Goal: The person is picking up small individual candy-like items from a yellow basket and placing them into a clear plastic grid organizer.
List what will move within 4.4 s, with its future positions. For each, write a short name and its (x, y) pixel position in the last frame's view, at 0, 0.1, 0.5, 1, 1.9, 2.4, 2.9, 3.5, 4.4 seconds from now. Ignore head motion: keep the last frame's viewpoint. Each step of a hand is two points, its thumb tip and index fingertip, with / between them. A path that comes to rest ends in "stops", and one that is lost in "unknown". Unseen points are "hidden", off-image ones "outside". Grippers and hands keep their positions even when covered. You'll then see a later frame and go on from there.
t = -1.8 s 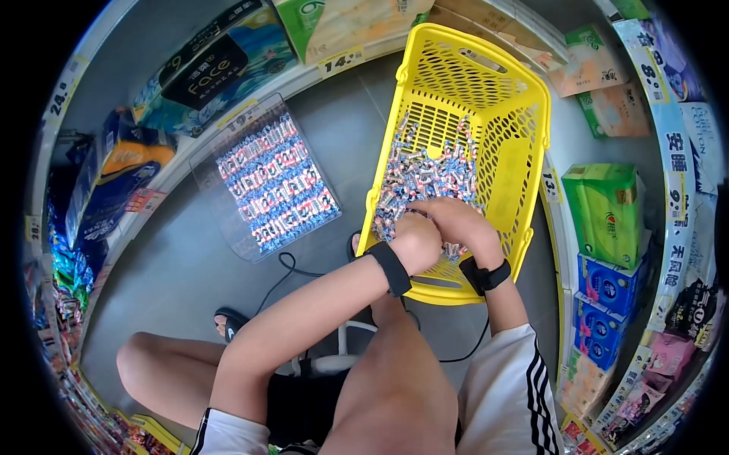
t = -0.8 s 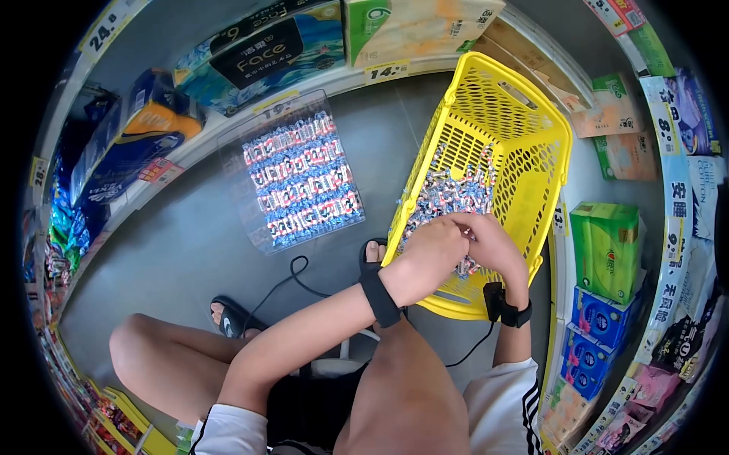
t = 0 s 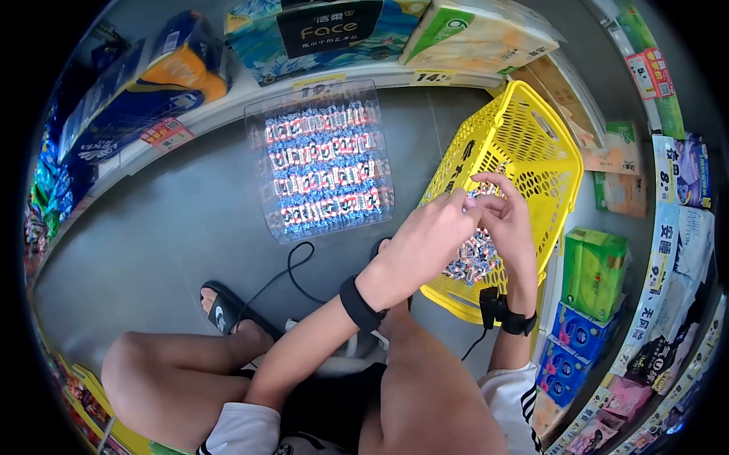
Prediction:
blue and white wrapped candy: (473, 195) (465, 201) (403, 161) (334, 141) (324, 126) (319, 127) (318, 126) hidden hidden
left hand: (454, 223)/(466, 212) (453, 220)/(467, 206) (387, 190)/(394, 180) (332, 169)/(334, 156) (323, 168)/(316, 135) (323, 166)/(315, 133) (324, 166)/(317, 134) (330, 170)/(325, 140) (455, 227)/(453, 219)
right hand: (467, 202)/(470, 179) (467, 196)/(471, 176) (398, 160)/(409, 152) (339, 140)/(342, 128) (327, 120)/(335, 110) (326, 128)/(327, 119) (323, 127)/(324, 117) (319, 126)/(319, 120) (474, 196)/(472, 190)

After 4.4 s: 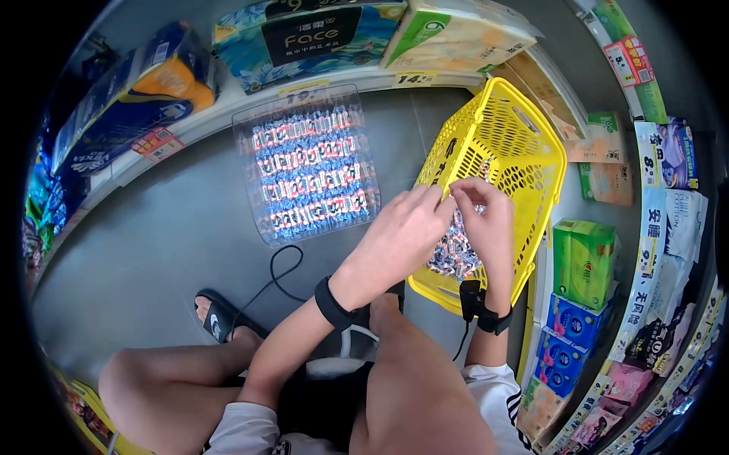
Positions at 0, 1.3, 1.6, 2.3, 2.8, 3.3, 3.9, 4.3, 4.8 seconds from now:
blue and white wrapped candy: hidden hidden hidden (462, 211) (465, 188) (364, 135) (309, 135) (315, 123) (311, 124)
left hand: (441, 217)/(438, 209) (452, 261)/(446, 251) (449, 261)/(443, 254) (454, 248)/(456, 239) (444, 223)/(459, 204) (356, 163)/(364, 149) (307, 149)/(302, 134) (320, 148)/(315, 127) (306, 162)/(305, 129)
right hand: (459, 188)/(457, 182) (454, 241)/(439, 228) (450, 240)/(438, 229) (464, 218)/(462, 207) (467, 184)/(469, 170) (364, 134)/(363, 119) (312, 130)/(316, 120) (320, 126)/(320, 112) (315, 118)/(319, 111)

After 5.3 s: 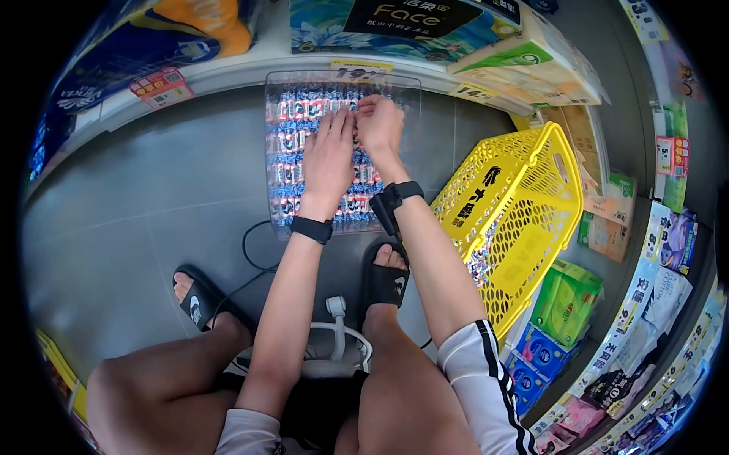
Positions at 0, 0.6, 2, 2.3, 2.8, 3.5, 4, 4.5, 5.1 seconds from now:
left hand: (341, 148)/(349, 111) (342, 147)/(345, 110) (495, 273)/(517, 262) (490, 273)/(499, 264) (479, 285)/(478, 277) (460, 281)/(462, 261) (462, 279)/(465, 267) (471, 283)/(474, 269) (501, 266)/(514, 251)
right hand: (362, 109)/(363, 101) (366, 108)/(363, 102) (503, 253)/(502, 241) (491, 257)/(486, 244) (482, 274)/(472, 263) (471, 272)/(465, 269) (470, 272)/(466, 260) (480, 277)/(475, 267) (504, 275)/(506, 251)

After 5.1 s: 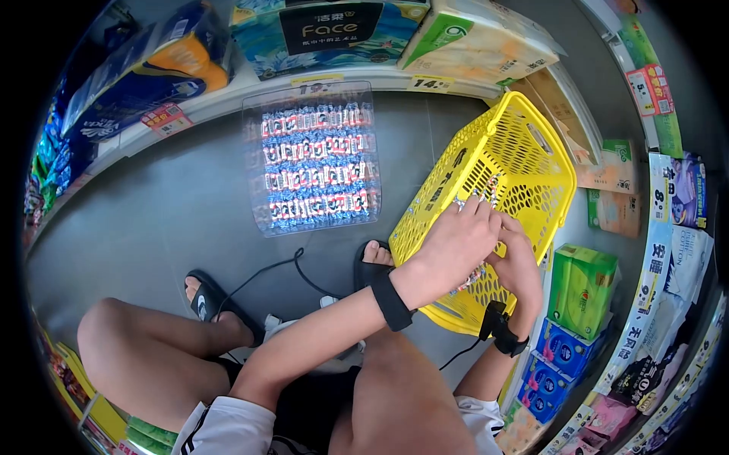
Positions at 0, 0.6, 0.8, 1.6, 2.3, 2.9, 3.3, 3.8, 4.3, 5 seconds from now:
blue and white wrapped candy: hidden (405, 188) (374, 168) (320, 134) (329, 117) (325, 121) (326, 120) hidden hidden hidden
left hand: (468, 240)/(480, 221) (379, 181)/(384, 171) (355, 165)/(353, 161) (314, 140)/(312, 135) (319, 153)/(321, 128) (316, 156)/(316, 123) (316, 155)/(317, 123) (316, 157)/(316, 125) (346, 167)/(350, 148) (450, 244)/(460, 241)
right hand: (480, 252)/(477, 226) (405, 191)/(405, 179) (377, 170)/(375, 153) (325, 132)/(323, 125) (335, 116)/(337, 107) (337, 121)/(336, 114) (336, 123)/(336, 113) (326, 116)/(331, 110) (328, 138)/(327, 125) (462, 243)/(464, 231)

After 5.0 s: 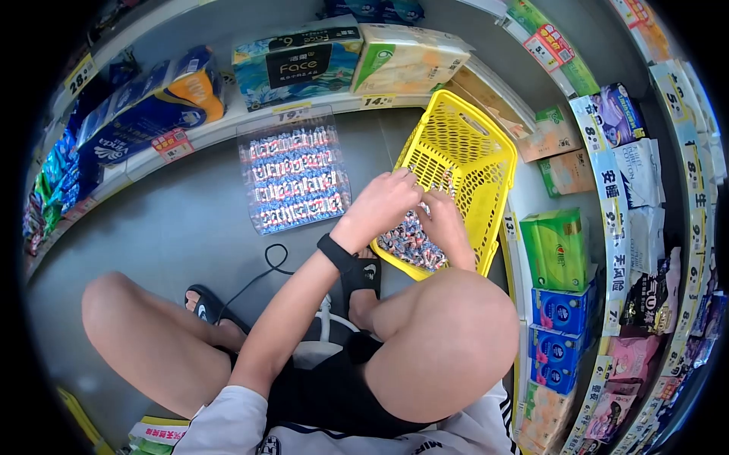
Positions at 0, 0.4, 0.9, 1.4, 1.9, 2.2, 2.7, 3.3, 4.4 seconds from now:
left hand: (405, 198)/(411, 193) (418, 222)/(419, 222) (416, 230)/(411, 231) (403, 223)/(399, 219) (422, 221)/(419, 216) (412, 209)/(417, 208) (381, 170)/(387, 154) (309, 153)/(304, 139) (301, 167)/(299, 141)
right hand: (420, 206)/(419, 197) (429, 229)/(420, 220) (417, 230)/(401, 219) (413, 229)/(401, 220) (426, 222)/(412, 205) (421, 208)/(415, 202) (395, 161)/(390, 153) (311, 142)/(315, 131) (312, 133)/(312, 126)

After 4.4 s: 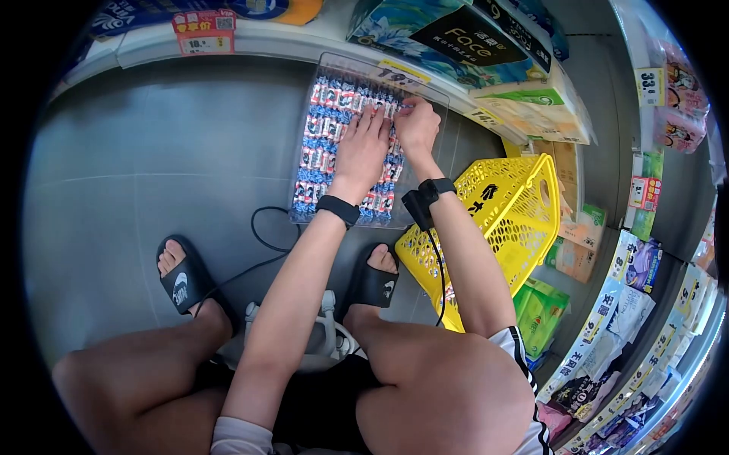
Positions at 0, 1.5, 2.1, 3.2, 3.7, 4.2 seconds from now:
left hand: (372, 145)/(387, 114) (382, 155)/(393, 130) (479, 228)/(487, 223) (463, 281)/(461, 275) (456, 272)/(455, 268) (449, 269)/(445, 268)
right hand: (403, 111)/(405, 101) (407, 121)/(405, 109) (502, 228)/(500, 218) (453, 293)/(456, 268) (449, 285)/(448, 268) (453, 280)/(449, 267)

